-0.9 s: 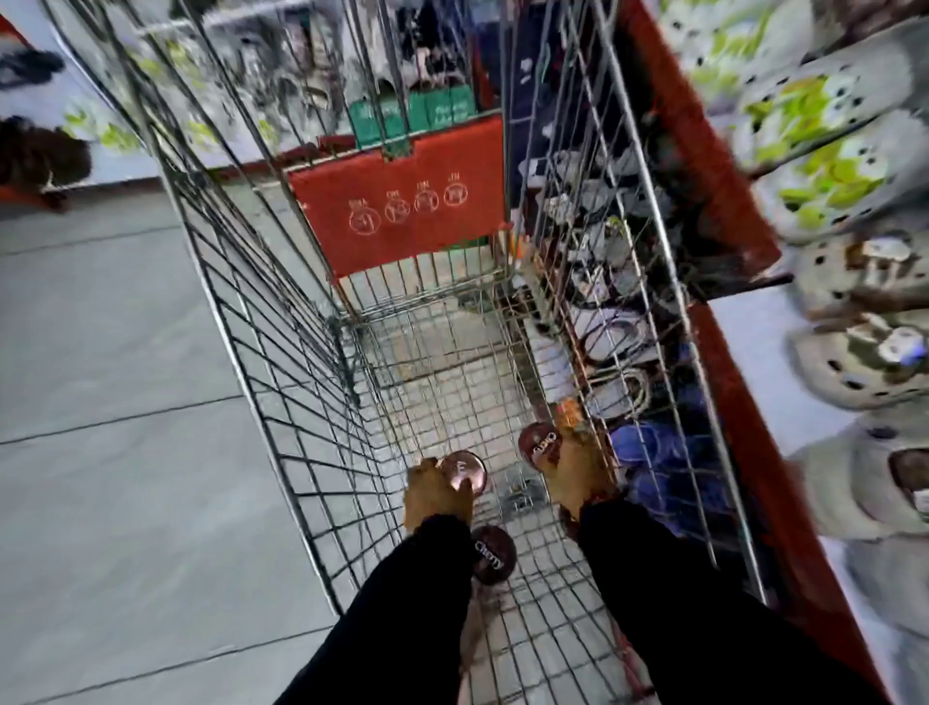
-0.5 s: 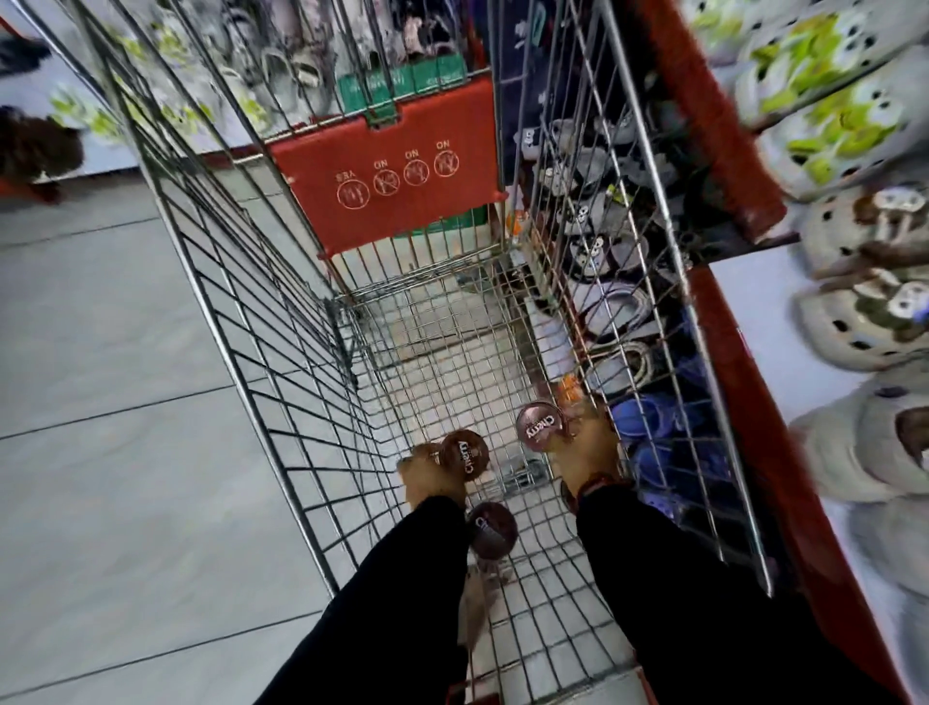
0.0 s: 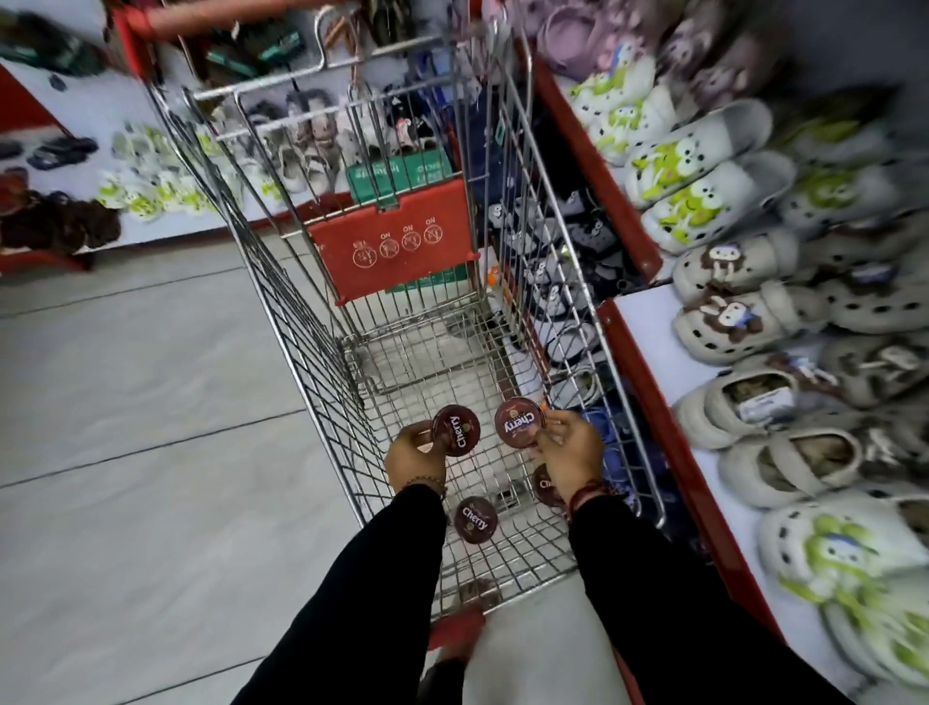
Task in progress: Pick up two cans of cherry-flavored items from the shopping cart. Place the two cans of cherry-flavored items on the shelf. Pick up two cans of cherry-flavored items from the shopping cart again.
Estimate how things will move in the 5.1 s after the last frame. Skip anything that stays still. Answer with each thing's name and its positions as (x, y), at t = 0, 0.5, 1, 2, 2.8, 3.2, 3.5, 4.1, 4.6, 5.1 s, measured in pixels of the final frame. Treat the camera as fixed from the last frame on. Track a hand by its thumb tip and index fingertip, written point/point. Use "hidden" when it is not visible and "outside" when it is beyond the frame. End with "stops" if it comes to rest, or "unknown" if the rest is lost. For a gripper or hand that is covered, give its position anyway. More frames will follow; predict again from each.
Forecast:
round maroon Cherry tin: (456, 430) (568, 404) hidden hidden hidden hidden hidden hidden hidden hidden
round maroon Cherry tin: (518, 422) (734, 430) hidden hidden hidden hidden hidden hidden hidden hidden
left hand: (446, 435)/(434, 429) (545, 438)/(515, 405) unknown
right hand: (532, 433)/(541, 420) (793, 492)/(809, 461) unknown

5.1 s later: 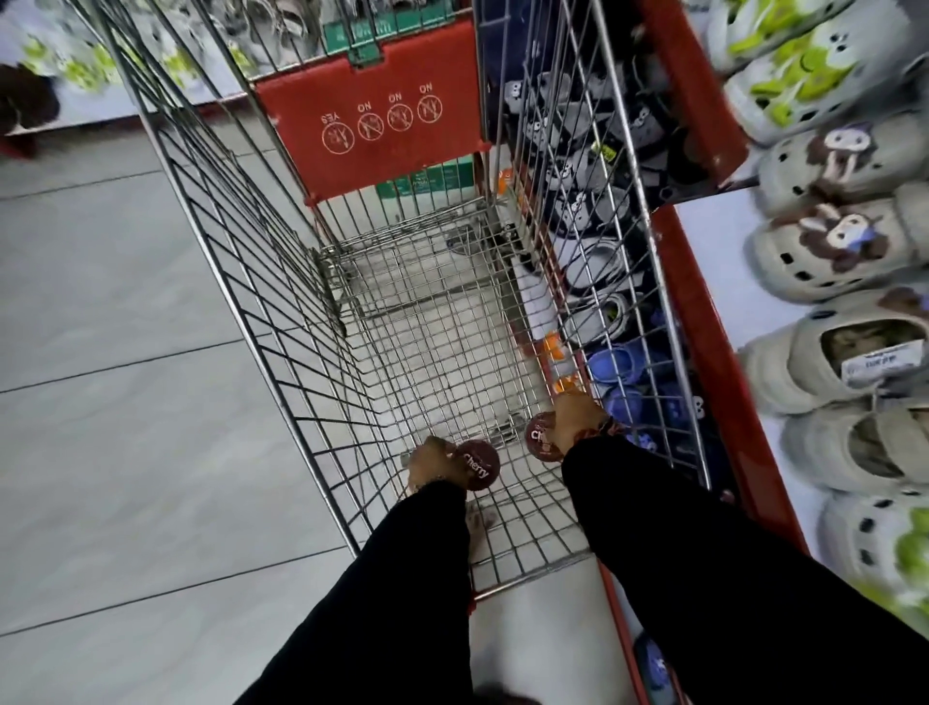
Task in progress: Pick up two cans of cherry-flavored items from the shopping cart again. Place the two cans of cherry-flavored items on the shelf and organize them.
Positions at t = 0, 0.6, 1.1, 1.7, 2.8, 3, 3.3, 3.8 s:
round maroon Cherry tin: (475, 464) (458, 423) (579, 559) hidden hidden hidden hidden hidden
round maroon Cherry tin: (546, 436) (547, 405) (814, 455) hidden hidden hidden hidden hidden
left hand: (463, 461)/(452, 453) (440, 422)/(428, 414) (512, 485)/(488, 433) unknown
right hand: (545, 434)/(562, 420) (563, 403)/(579, 399) (896, 521)/(874, 490) unknown

